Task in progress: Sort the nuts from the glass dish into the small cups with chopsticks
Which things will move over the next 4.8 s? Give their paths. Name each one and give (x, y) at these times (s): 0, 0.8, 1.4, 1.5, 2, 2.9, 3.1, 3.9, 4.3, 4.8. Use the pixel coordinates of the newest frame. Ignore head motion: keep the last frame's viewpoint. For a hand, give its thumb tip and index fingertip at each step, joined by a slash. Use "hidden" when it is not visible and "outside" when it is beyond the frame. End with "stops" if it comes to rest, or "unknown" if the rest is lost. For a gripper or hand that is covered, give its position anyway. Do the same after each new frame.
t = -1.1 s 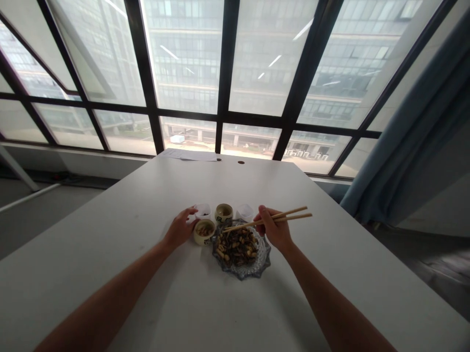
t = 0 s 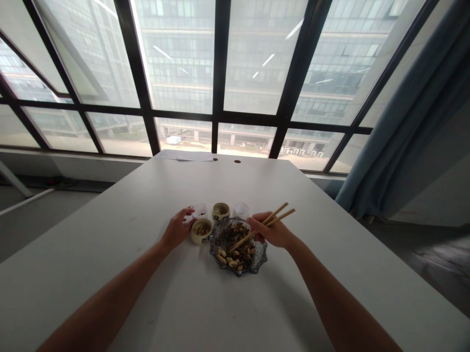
wooden chopsticks: (261, 228) (270, 221) (272, 222) stops
right hand: (246, 218)/(252, 232) (254, 212)/(260, 227) (258, 213)/(265, 230) (258, 212)/(265, 229) (258, 211)/(263, 226) (260, 211)/(263, 228) (257, 215)/(262, 231) (258, 214)/(262, 229) (261, 210)/(264, 227) (259, 213)/(263, 228)

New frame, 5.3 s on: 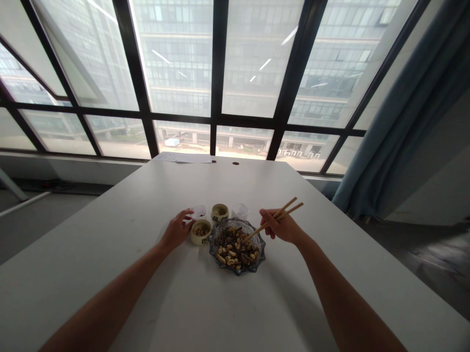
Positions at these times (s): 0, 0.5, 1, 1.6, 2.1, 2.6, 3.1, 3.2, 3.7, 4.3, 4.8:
wooden chopsticks: (272, 221) (282, 211) (276, 216) (272, 220) (280, 214) (266, 213) (267, 220) (265, 220) (265, 221) (271, 214) (290, 207)
left hand: (194, 220)/(194, 214) (193, 220)/(194, 214) (193, 216)/(193, 211) (221, 216)/(225, 200) (220, 218)/(226, 201) (222, 217)/(225, 200) (220, 213)/(221, 202) (220, 214)/(220, 204) (220, 214)/(219, 206) (219, 214)/(219, 206) (244, 213)/(239, 198)
right hand: (259, 210)/(263, 227) (284, 193)/(279, 208) (280, 199)/(274, 214) (275, 202)/(271, 217) (287, 198)/(278, 211) (267, 201)/(255, 212) (253, 212)/(256, 227) (250, 216)/(254, 229) (248, 219)/(254, 231) (267, 200)/(263, 216) (294, 193)/(282, 205)

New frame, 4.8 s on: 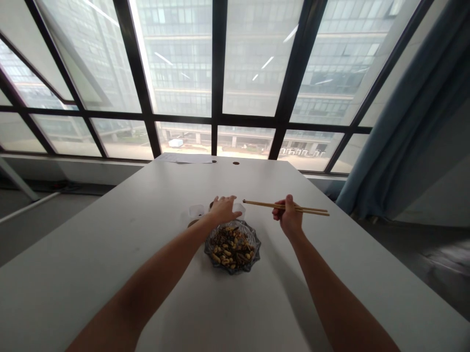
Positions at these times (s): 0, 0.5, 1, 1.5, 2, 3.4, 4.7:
wooden chopsticks: (286, 207) (291, 208) (288, 209) (277, 208) (265, 219) stops
clear plastic cup with dark seeds: (196, 212) (196, 212) (196, 212) (196, 212) (196, 212) (196, 212) (187, 209)
left hand: (241, 213)/(236, 198) (241, 217)/(243, 201) (238, 218)/(245, 203) (238, 218)/(242, 203) (211, 213)/(212, 206) (193, 217)/(193, 210) (191, 215)/(186, 210)
right hand: (289, 193)/(278, 205) (299, 193)/(287, 205) (294, 194)/(283, 206) (275, 197)/(266, 208) (258, 205)/(256, 222) (251, 209)/(251, 225) (254, 206)/(255, 223)

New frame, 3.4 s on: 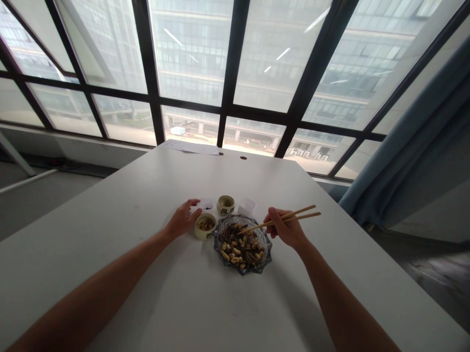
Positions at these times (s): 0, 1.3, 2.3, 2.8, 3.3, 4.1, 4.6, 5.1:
wooden chopsticks: (280, 220) (281, 221) (284, 221) (284, 221) (298, 216) (297, 216) (281, 223) (298, 215)
clear plastic cup with dark seeds: (206, 206) (196, 201) (198, 204) stops
right hand: (269, 208)/(265, 225) (273, 206)/(269, 223) (269, 210)/(268, 226) (272, 208)/(270, 224) (288, 200)/(279, 215) (287, 200)/(277, 214) (267, 213)/(268, 228) (290, 199)/(280, 213)

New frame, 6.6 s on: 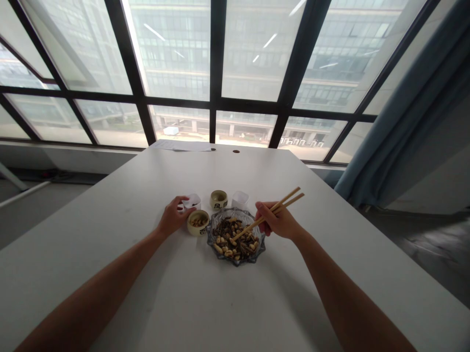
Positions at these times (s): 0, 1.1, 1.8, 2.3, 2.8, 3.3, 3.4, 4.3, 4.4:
wooden chopsticks: (268, 215) (279, 206) (282, 202) (279, 203) (277, 204) (277, 204) (277, 205) (272, 208) (271, 209)
left hand: (195, 207)/(189, 199) (194, 207)/(186, 195) (192, 207)/(183, 190) (194, 207)/(185, 193) (194, 210)/(189, 196) (203, 233)/(206, 211) (204, 234)/(205, 211) (200, 220)/(198, 203) (193, 210)/(191, 198)
right hand: (255, 201)/(257, 221) (276, 191)/(267, 206) (285, 184)/(279, 199) (279, 186)/(273, 201) (276, 187)/(270, 203) (276, 187)/(270, 203) (276, 187)/(270, 202) (269, 193)/(264, 208) (267, 193)/(263, 209)

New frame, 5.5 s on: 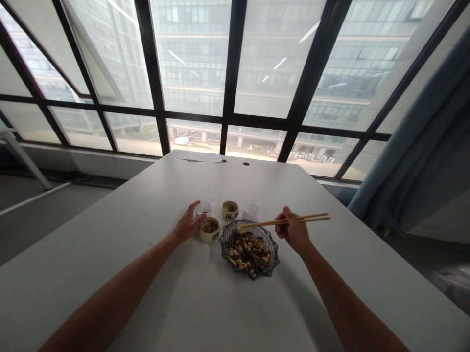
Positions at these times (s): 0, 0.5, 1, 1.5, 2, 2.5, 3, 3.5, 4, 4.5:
wooden chopsticks: (284, 222) (280, 225) (285, 221) (248, 218) (287, 223) (282, 229) (275, 231) (283, 224) (264, 210) (259, 200)
right hand: (284, 205)/(277, 220) (273, 212)/(270, 227) (284, 205)/(279, 219) (245, 205)/(241, 219) (274, 211)/(272, 227) (268, 218)/(267, 233) (263, 220)/(261, 233) (280, 209)/(273, 223) (264, 195)/(253, 208) (250, 187)/(247, 203)

